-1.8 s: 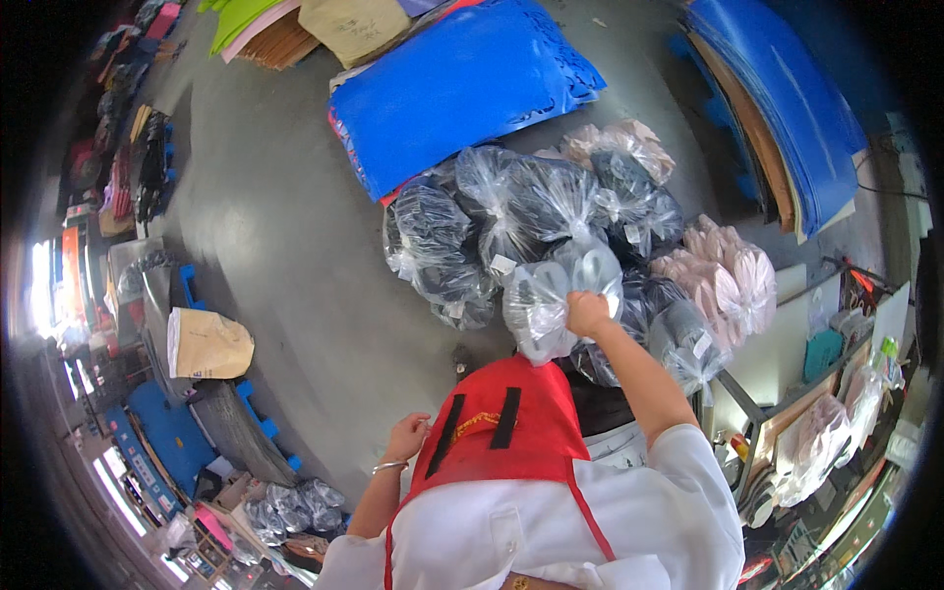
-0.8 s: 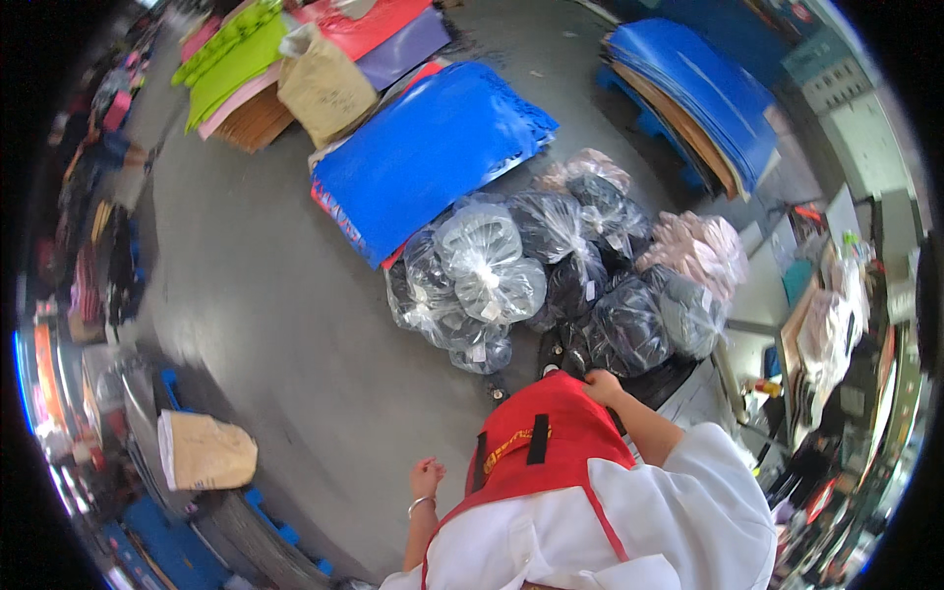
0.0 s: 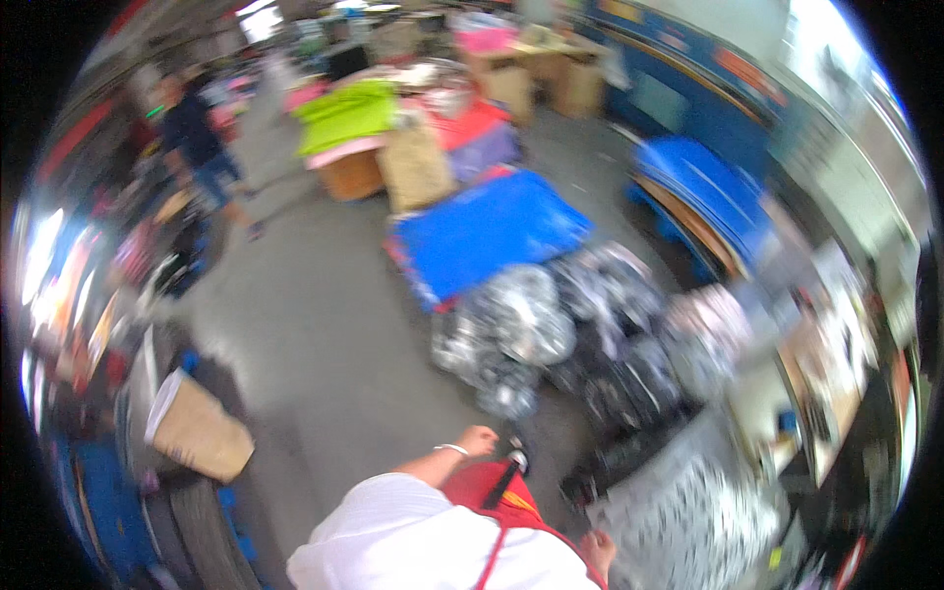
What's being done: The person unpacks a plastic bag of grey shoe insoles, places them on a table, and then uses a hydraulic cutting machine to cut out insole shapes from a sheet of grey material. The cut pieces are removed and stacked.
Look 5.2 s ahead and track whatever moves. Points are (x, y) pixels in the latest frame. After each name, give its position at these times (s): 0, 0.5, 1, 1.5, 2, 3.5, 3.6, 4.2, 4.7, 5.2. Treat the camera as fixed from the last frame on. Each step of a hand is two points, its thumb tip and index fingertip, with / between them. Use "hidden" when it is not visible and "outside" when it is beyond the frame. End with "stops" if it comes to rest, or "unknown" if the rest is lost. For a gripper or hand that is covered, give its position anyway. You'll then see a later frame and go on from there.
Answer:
left hand: (491, 441)/(496, 441) (527, 512)/(528, 512) (597, 580)/(596, 579) outside outside (868, 498)/(868, 496) (873, 493)/(874, 491) (877, 480)/(878, 477) (852, 472)/(850, 470) (839, 458)/(837, 455)
right hand: (588, 536)/(589, 534) outside outside outside unknown

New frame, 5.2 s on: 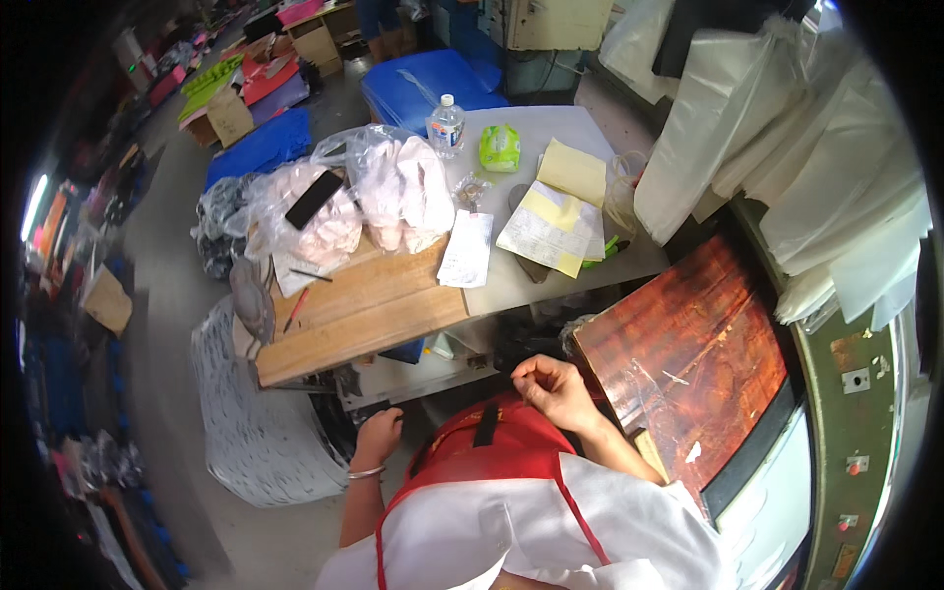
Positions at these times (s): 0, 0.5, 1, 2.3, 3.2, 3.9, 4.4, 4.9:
sole-shaped cutting die: (519, 198) (519, 198) (519, 198) (520, 229) (479, 372) outside outside (803, 536)
left hand: (399, 419)/(399, 411) (391, 389)/(394, 381) (352, 420)/(354, 415) (355, 421)/(358, 418) (386, 395)/(392, 390) (597, 548)/(604, 552) (753, 482)/(754, 460) (742, 480)/(748, 457)
right hand: (517, 383)/(516, 382) (501, 316)/(509, 309) (528, 259)/(539, 247) (506, 269)/(547, 247) (515, 412)/(475, 386) outside outside (774, 573)/(775, 551)

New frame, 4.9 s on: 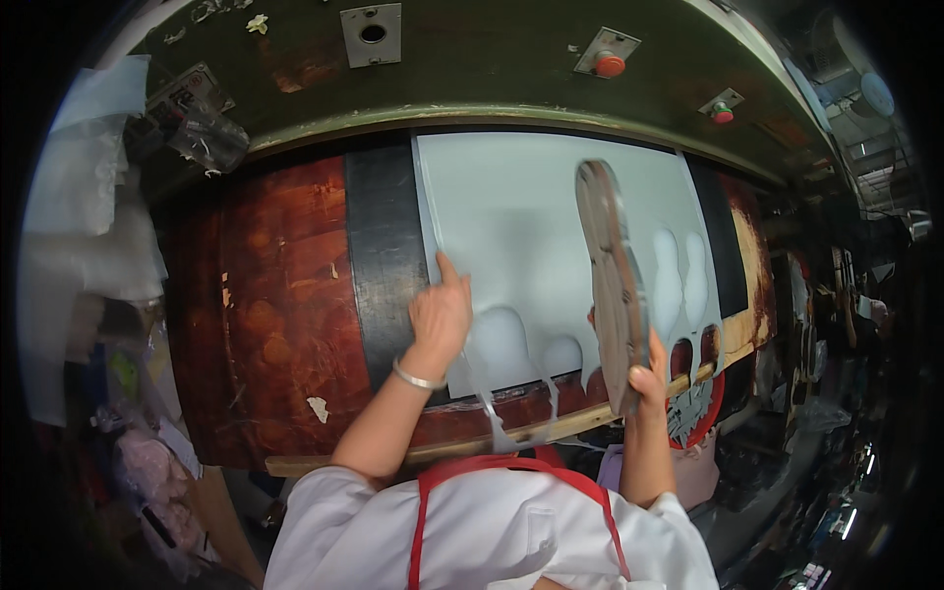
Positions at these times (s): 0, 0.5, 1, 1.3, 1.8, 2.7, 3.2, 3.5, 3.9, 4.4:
sole-shaped cutting die: (612, 283) (490, 242) (519, 232) (519, 232) (519, 232) (519, 232) (519, 232) (519, 232) (519, 232) hidden
grey sheet with insole cut-outs: (553, 265) (564, 251) (570, 249) (577, 253) (571, 218) (571, 218) (551, 257) (550, 247) (562, 254) (559, 241)
sliding wooden press table with white cutting board: (494, 288) (494, 288) (494, 288) (494, 288) (494, 288) (494, 288) (494, 288) (537, 260) (531, 267) (532, 258)
left hand: (463, 284)/(438, 258) (455, 299)/(436, 273) (432, 267)/(419, 245) (455, 327)/(449, 307) (528, 314)/(499, 313) (462, 315)/(437, 313) (575, 313)/(564, 305) (606, 319)/(599, 301) (463, 329)/(448, 320) (448, 281)/(445, 276)
right hand: (631, 373)/(616, 305) (521, 319)/(535, 249) (550, 326)/(589, 275) (739, 318)/(757, 315) (813, 237)/(823, 243) (818, 213)/(826, 215) (756, 238)/(753, 231) (662, 285)/(667, 250) (628, 284)/(646, 242) (749, 178)/(765, 181)

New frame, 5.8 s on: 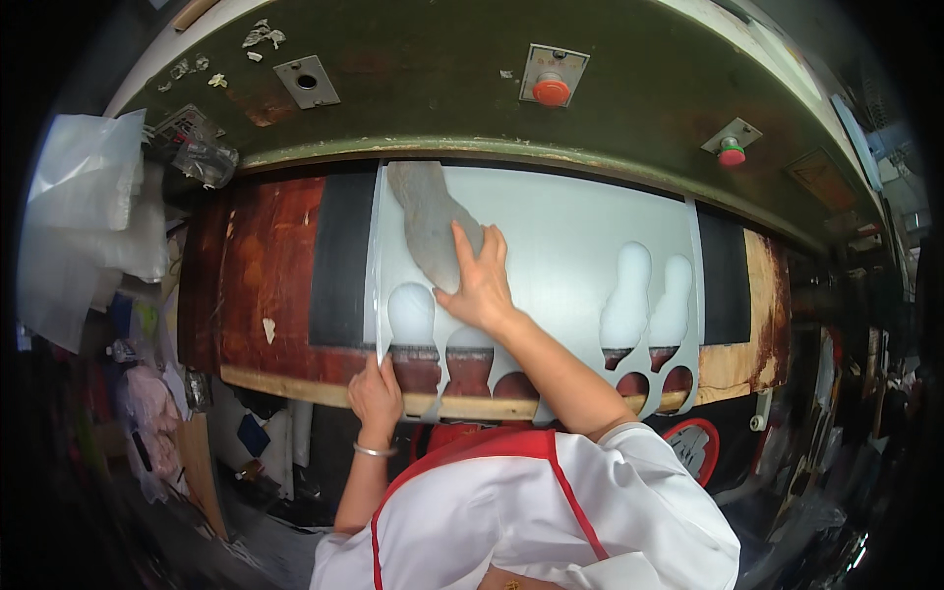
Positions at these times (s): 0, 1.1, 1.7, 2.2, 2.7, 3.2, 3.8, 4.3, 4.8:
sole-shaped cutting die: (434, 224) (537, 193) (537, 193) (537, 193) (510, 270) (507, 301) (520, 324) (568, 254) (567, 198)
grey sheet with insole cut-outs: (538, 273) (528, 282) (535, 230) (533, 254) (543, 290) (539, 318) (524, 334) (525, 315) (514, 270)
sliding wooden press table with white cutting board: (509, 288) (518, 271) (530, 228) (531, 257) (507, 306) (504, 342) (509, 333) (510, 315) (520, 247)
left hand: (387, 358)/(382, 364) (384, 304)/(383, 304) (381, 215)/(381, 228) (362, 286)/(371, 296) (371, 383)/(378, 396) (372, 410)/(378, 418) (369, 439)/(371, 432) (379, 413)/(374, 406) (362, 283)/(367, 291)
right hand: (440, 294)/(457, 226) (719, 150)/(765, 169) (620, 205)/(638, 186) (598, 267)/(606, 274) (503, 345)/(532, 280) (504, 380)/(542, 313) (527, 407)/(572, 324) (566, 323)/(613, 273) (702, 121)/(756, 144)

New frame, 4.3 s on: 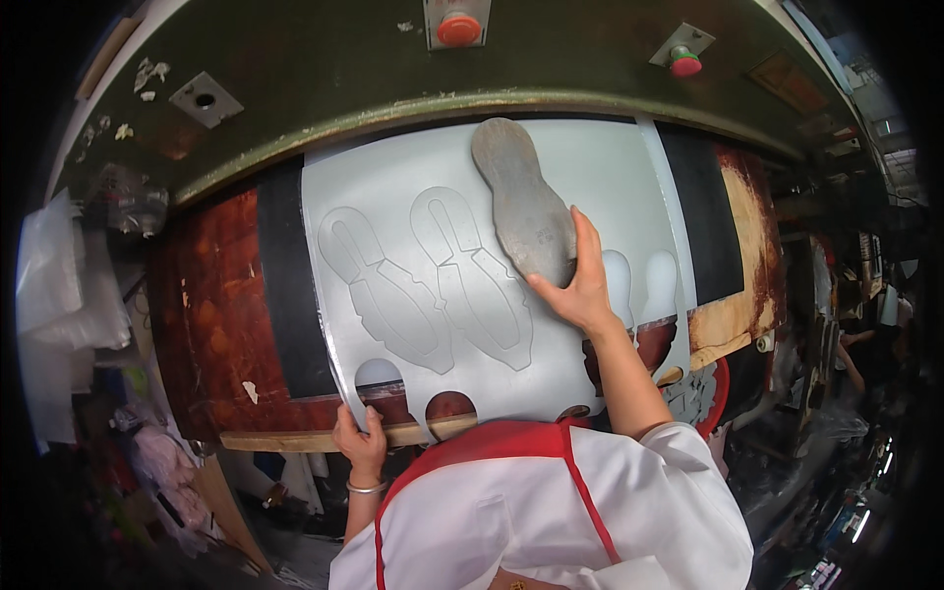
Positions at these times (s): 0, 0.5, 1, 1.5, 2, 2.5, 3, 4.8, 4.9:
sole-shaped cutting die: (524, 202) (512, 144) (512, 144) (512, 144) (525, 206) (600, 195) (639, 191) (707, 291) (712, 293)
grey sheet with insole cut-outs: (494, 273) (474, 226) (485, 204) (495, 229) (486, 269) (493, 276) (518, 293) (594, 383) (597, 387)
sliding wooden press table with white cutting board: (472, 280) (469, 206) (478, 201) (489, 220) (490, 264) (489, 271) (514, 296) (554, 300) (554, 300)
left hand: (369, 408)/(363, 402) (319, 282)/(327, 289) (305, 232)/(313, 249) (311, 299)/(322, 307) (349, 392)/(348, 394) (351, 398)/(347, 398) (354, 377)/(349, 393) (459, 522)/(447, 522) (458, 528)/(447, 527)
right hand: (536, 275)/(576, 212) (643, 36)/(709, 53) (656, 159)/(674, 161) (676, 228)/(679, 229) (530, 288)/(566, 219) (634, 258)/(672, 199) (716, 170)/(725, 165) (716, 334)/(723, 289) (723, 333)/(726, 290)

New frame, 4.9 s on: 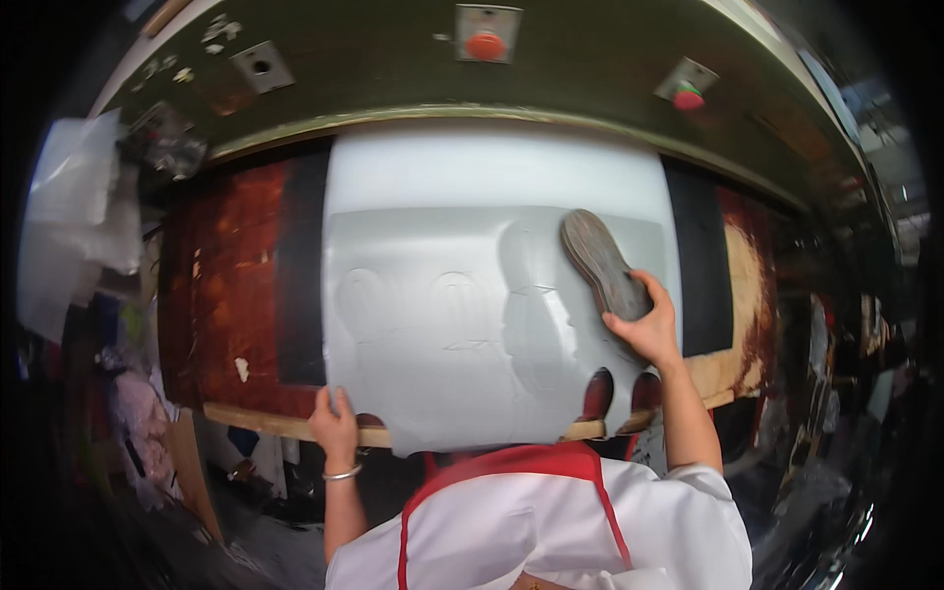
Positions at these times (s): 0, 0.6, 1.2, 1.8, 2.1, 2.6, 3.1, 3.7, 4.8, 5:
sole-shaped cutting die: (605, 267) (719, 339) stops
grey sheet with insole cut-outs: (494, 324) (539, 328) (545, 318) (499, 347) (476, 335) (526, 338) (536, 329) (518, 332) (493, 345) (481, 349)
grey cut insole pieces: hidden (592, 302) (585, 284) (381, 72) (365, 42) (447, 210) (526, 311) (461, 359) (399, 370) (400, 370)
left hand: (336, 388)/(333, 387) (444, 319)/(442, 297) (614, 351)/(637, 320) outside outside (462, 280)/(494, 272) (524, 370)/(550, 353) (451, 399)/(481, 393) (405, 429)/(424, 417) (407, 422)/(412, 405)
right hand: (615, 312)/(635, 272) (674, 356)/(705, 331) (658, 368)/(667, 314) (605, 392)/(620, 374) (628, 369)/(639, 366) (564, 387)/(570, 406) (594, 381)/(577, 409) (503, 405)/(504, 358) (453, 418)/(463, 422) (454, 419)/(462, 421)

